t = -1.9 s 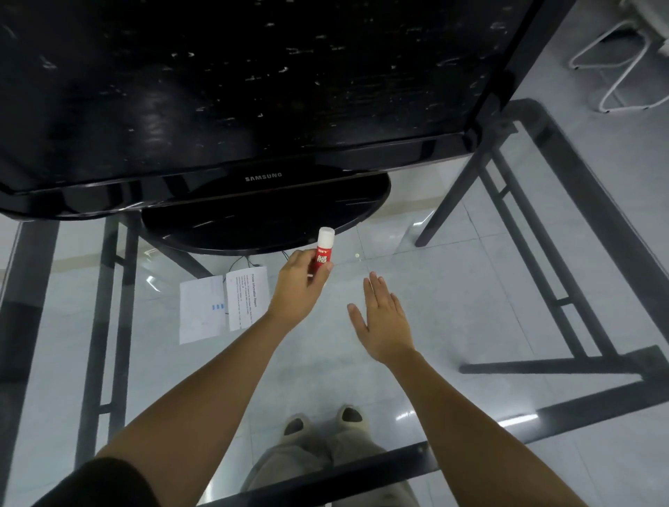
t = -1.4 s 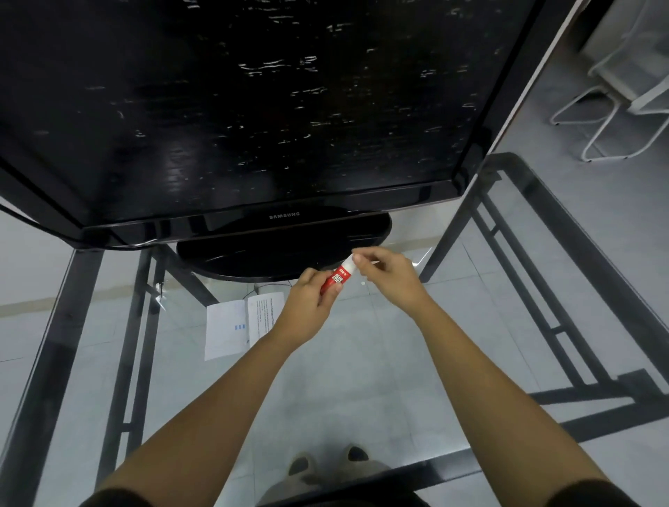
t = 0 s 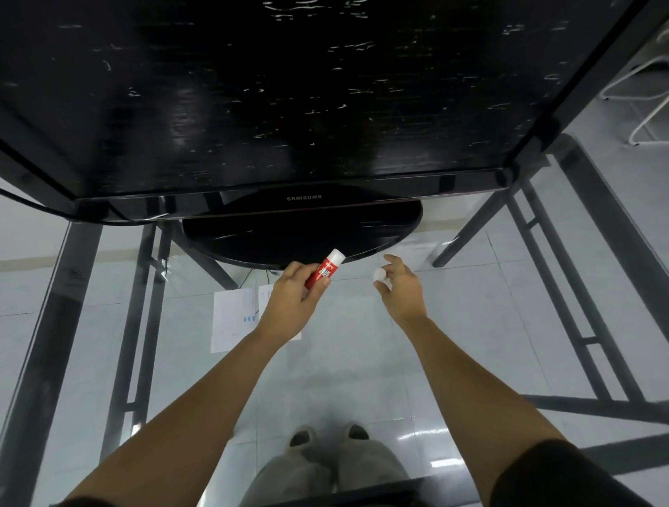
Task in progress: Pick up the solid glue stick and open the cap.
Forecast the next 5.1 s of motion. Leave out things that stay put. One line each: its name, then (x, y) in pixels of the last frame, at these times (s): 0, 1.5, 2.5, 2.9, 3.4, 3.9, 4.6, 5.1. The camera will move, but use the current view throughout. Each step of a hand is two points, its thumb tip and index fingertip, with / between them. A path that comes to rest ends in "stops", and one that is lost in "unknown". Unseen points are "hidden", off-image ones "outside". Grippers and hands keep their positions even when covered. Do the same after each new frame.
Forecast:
red and white glue stick: (324, 271) (343, 266) (349, 269) (345, 268) (339, 265) (336, 270) (330, 264) (331, 264)
white glue stick cap: (379, 275) (451, 298) stops
left hand: (326, 277)/(320, 263) (328, 292)/(322, 286) (318, 280)/(337, 284) (331, 294)/(323, 286) (317, 289)/(321, 282) (329, 307)/(322, 286) (305, 295)/(301, 301) (307, 296)/(303, 284)
right hand: (379, 283)/(386, 258) (344, 262)/(333, 263) (352, 266)/(339, 270) (344, 265)/(334, 267) (335, 264)/(327, 264) (336, 267)/(325, 272) (325, 267)/(315, 269) (326, 266)/(319, 265)

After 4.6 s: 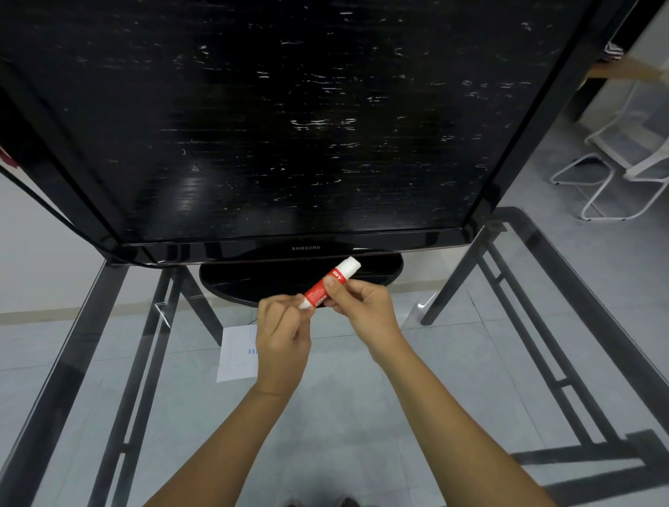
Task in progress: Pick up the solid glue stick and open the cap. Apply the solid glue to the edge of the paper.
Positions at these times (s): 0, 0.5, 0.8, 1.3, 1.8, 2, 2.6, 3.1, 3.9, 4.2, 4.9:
red and white glue stick: (329, 283) (330, 283) (334, 285) (315, 286) (235, 306) (233, 317) (281, 356) (274, 370) (281, 368) (291, 374) (283, 371)
paper with black text: (292, 359) (292, 359) (292, 359) (292, 359) (278, 347) (282, 348) (317, 368) stops
left hand: (309, 309)/(307, 310) (312, 308)/(308, 299) (319, 313)/(310, 303) (301, 311)/(293, 299) (227, 334)/(219, 326) (223, 344)/(216, 337) (272, 372)/(265, 365) (259, 358)/(262, 357) (295, 375)/(291, 365) (307, 382)/(296, 375) (296, 374)/(288, 372)
right hand: (326, 282)/(318, 287) (327, 282)/(320, 286) (328, 284)/(322, 288) (316, 292)/(318, 279) (280, 363)/(282, 331) (283, 366)/(286, 337) (322, 384)/(319, 362) (327, 379)/(328, 357) stops

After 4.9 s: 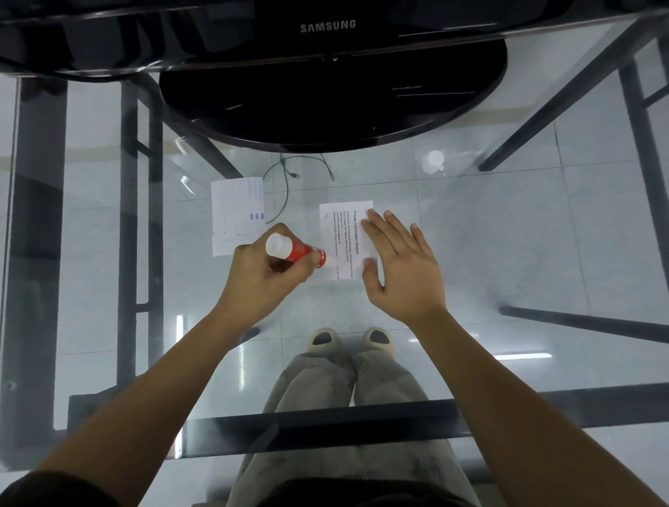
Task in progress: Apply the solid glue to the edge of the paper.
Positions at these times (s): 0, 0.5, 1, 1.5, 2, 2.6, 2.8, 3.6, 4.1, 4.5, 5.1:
red and white glue stick: (298, 252) (300, 244) (313, 252) (318, 248) (324, 224) (330, 211) (330, 208) (334, 193) (349, 197) (350, 181) (357, 182)
left hand: (318, 257)/(306, 253) (322, 251)/(306, 245) (334, 264)/(317, 254) (336, 257)/(319, 250) (337, 229)/(317, 225) (347, 224)/(327, 220) (344, 213)/(325, 210) (348, 198)/(329, 192) (360, 203)/(340, 199) (368, 194)/(348, 191) (373, 190)/(351, 186)
right hand: (364, 258)/(367, 220) (365, 258)/(368, 221) (363, 258)/(368, 220) (363, 257)/(367, 221) (363, 259)/(367, 220) (364, 257)/(367, 220) (364, 258)/(368, 219) (362, 261)/(365, 234) stops

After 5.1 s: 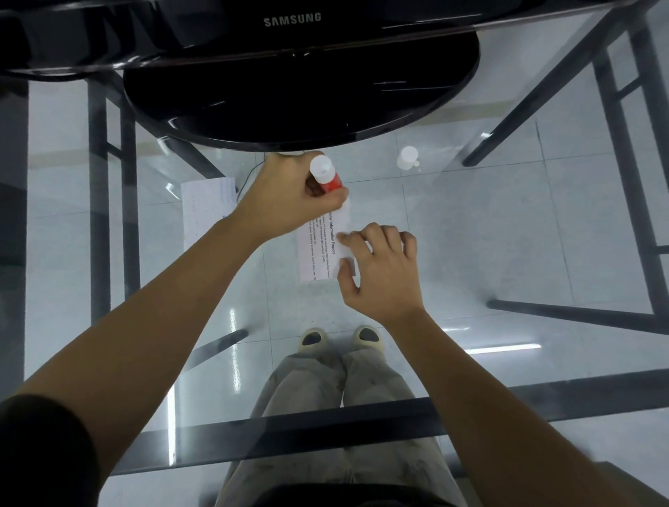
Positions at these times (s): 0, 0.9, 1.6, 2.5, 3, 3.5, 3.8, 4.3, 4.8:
red and white glue stick: (329, 180) (313, 223) (319, 214) (333, 210) (309, 217) (291, 214) (295, 234) (287, 238) (311, 246)
left hand: (346, 187)/(323, 185) (327, 229)/(306, 224) (336, 226)/(315, 218) (347, 215)/(327, 211) (325, 228)/(304, 224) (311, 226)/(292, 224) (314, 245)/(297, 241) (310, 255)/(293, 249) (326, 261)/(310, 253)
right hand: (341, 259)/(347, 235) (350, 264)/(349, 245) (349, 268)/(351, 254) (350, 268)/(354, 254) (351, 269)/(353, 253) (351, 266)/(352, 250) (354, 268)/(352, 247) (353, 268)/(350, 231) (353, 271)/(350, 224)

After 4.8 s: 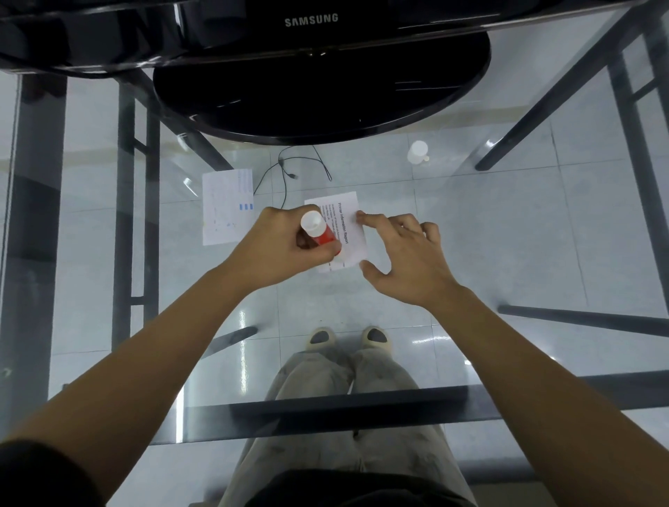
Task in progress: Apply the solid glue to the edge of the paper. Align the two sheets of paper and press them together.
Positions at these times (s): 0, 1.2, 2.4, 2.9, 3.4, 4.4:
red and white glue stick: (322, 232) (331, 223) (295, 234) (342, 165) (393, 139) (393, 138)
left hand: (336, 247)/(321, 240) (344, 235)/(329, 229) (305, 237)/(299, 237) (350, 181)/(349, 159) (399, 157)/(391, 134) (239, 232)/(238, 207)
right hand: (362, 260)/(361, 215) (356, 258)/(373, 189) (351, 251)/(363, 199) (393, 218)/(414, 185) (397, 218)/(421, 182) (323, 242)/(369, 209)

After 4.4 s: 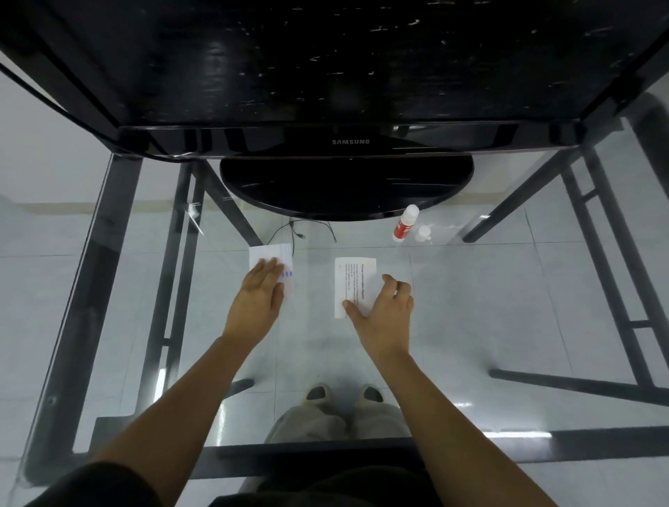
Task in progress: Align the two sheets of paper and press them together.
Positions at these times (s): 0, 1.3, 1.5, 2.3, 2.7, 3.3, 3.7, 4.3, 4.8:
paper with black text: (355, 287) (394, 281) (411, 283) (350, 282) (352, 290) (347, 283) stops
paper with blue marks: (271, 272) (345, 284) (348, 284) (347, 265) (347, 256) hidden hidden hidden hidden
left hand: (277, 286)/(278, 265) (339, 296)/(338, 275) (344, 295)/(342, 272) (331, 260)/(333, 268) (332, 270)/(334, 277) (326, 262)/(323, 273) stops
right hand: (347, 298)/(385, 274) (391, 300)/(404, 285) (401, 299)/(409, 286) (339, 309)/(357, 276) (372, 277)/(377, 265) (367, 271)/(370, 262) stops

